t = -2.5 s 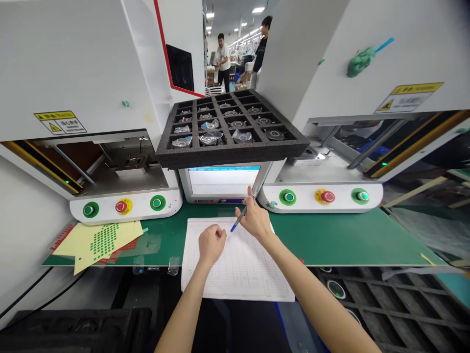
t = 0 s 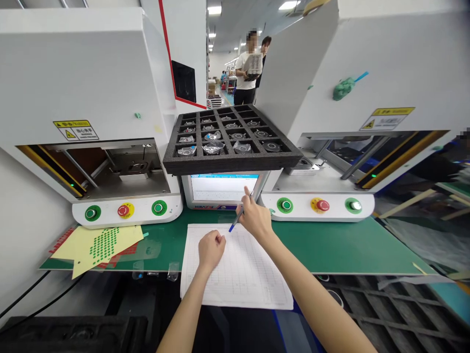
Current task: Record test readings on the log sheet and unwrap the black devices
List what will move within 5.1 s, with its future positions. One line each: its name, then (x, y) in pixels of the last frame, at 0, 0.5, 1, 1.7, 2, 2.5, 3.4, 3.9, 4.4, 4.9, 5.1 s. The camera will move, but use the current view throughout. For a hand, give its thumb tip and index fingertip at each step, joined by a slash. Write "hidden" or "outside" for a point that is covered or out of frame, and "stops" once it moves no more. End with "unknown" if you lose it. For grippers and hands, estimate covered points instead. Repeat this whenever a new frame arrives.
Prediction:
blue ballpoint pen: (238, 217) (247, 206) (249, 209) (246, 207) (248, 211) (244, 207) (233, 234) stops
left hand: (221, 237)/(219, 245) (222, 237)/(220, 245) (222, 237)/(219, 245) (220, 239)/(218, 246) (221, 239)/(219, 246) (221, 238)/(220, 246) (217, 232)/(217, 234) (224, 201)/(223, 195) (220, 205)/(223, 195) (218, 246)/(218, 243) (217, 244)/(217, 248)
right hand: (240, 206)/(243, 202) (246, 197)/(250, 195) (248, 197)/(251, 196) (246, 199)/(247, 196) (246, 200)/(250, 198) (241, 202)/(246, 198) (231, 226)/(232, 224) (231, 226)/(230, 223) (232, 226)/(231, 223) (232, 226)/(231, 224) (229, 228)/(227, 224)

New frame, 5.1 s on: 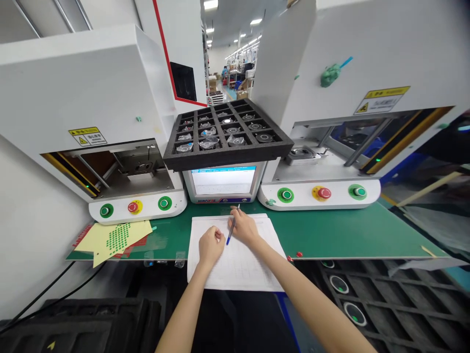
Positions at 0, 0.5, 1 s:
right hand: (231, 219)/(230, 215) (236, 218)/(234, 215) (269, 330)/(263, 322)

